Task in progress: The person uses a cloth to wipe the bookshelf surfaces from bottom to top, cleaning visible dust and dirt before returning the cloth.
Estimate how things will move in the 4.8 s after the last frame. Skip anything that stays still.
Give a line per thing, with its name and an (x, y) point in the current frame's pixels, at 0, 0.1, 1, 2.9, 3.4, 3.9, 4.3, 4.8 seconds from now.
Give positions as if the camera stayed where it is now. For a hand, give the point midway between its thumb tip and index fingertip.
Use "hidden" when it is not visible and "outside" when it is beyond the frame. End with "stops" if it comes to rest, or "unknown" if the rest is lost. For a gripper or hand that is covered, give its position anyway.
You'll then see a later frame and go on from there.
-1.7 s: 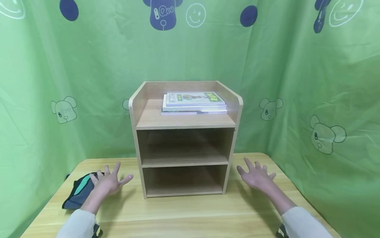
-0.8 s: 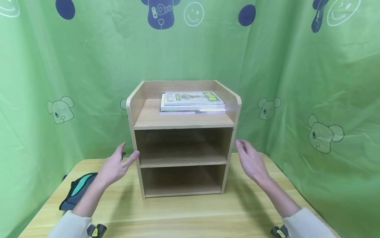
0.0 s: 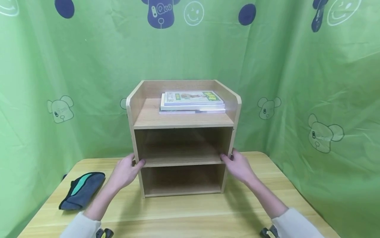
dark gray and green cloth: (82, 191) (82, 191) (82, 191) hidden hidden hidden (103, 165) (107, 111)

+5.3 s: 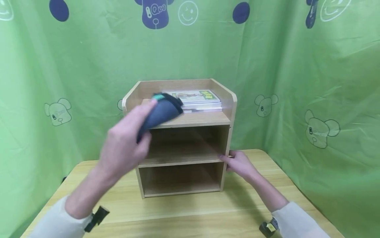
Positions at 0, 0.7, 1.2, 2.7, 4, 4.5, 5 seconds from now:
dark gray and green cloth: (159, 114) (197, 188) (169, 183) (196, 185) (189, 185) (169, 185) (166, 185)
left hand: (161, 117) (206, 186) (183, 186) (210, 187) (205, 190) (184, 190) (180, 189)

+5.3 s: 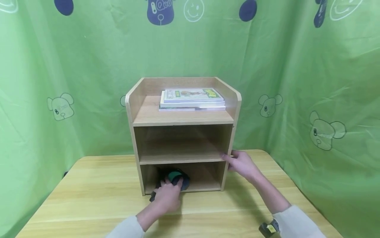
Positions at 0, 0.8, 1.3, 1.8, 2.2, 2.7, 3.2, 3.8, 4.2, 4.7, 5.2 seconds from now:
dark gray and green cloth: (173, 182) (203, 182) (199, 185) (174, 181) (166, 180) (164, 181) (198, 182) (214, 182) (217, 185) (219, 185) (221, 181)
left hand: (189, 188) (219, 189) (213, 193) (183, 187) (178, 185) (179, 187) (210, 186) (224, 179) (225, 177) (228, 177) (232, 172)

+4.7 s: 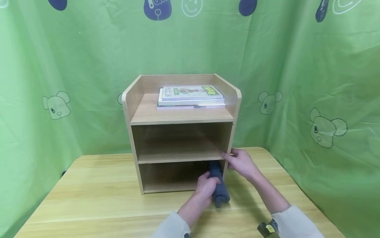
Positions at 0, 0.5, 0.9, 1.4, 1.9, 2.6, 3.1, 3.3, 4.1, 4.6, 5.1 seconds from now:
dark gray and green cloth: (218, 184) (221, 180) (221, 179) (218, 177) (219, 185) (222, 188) (224, 181) (223, 181) (217, 186) (211, 180) (202, 185)
left hand: (227, 175) (231, 170) (233, 174) (231, 170) (227, 176) (229, 179) (234, 175) (235, 176) (229, 182) (220, 181) (217, 187)

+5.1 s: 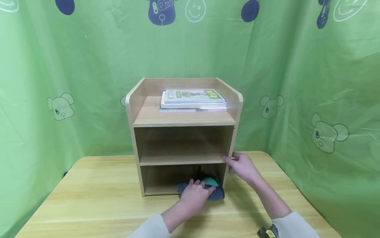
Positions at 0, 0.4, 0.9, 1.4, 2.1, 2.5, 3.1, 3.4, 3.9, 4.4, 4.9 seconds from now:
dark gray and green cloth: (203, 188) (188, 182) (176, 185) (176, 186) (188, 187) (185, 188) stops
left hand: (218, 190) (204, 186) (191, 188) (195, 192) (203, 179) (172, 137) (147, 137) (153, 149) (153, 155) (152, 161) (154, 160)
right hand: (233, 155) (233, 155) (233, 156) (232, 155) (233, 155) (232, 156) (233, 156) (233, 156) (233, 156) (233, 156) (235, 163)

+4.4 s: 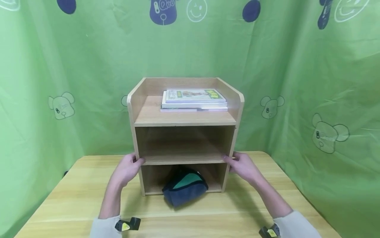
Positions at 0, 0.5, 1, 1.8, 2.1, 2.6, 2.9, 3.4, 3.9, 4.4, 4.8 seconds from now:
dark gray and green cloth: (185, 188) (185, 188) (185, 188) (183, 188) (180, 189) (180, 185) (178, 185) (169, 187) (162, 189) (159, 188) (156, 184)
right hand: (233, 156) (236, 163) (227, 169) (206, 188) (199, 190) (192, 184) (187, 186) (175, 187) (169, 190) (165, 188) (167, 180)

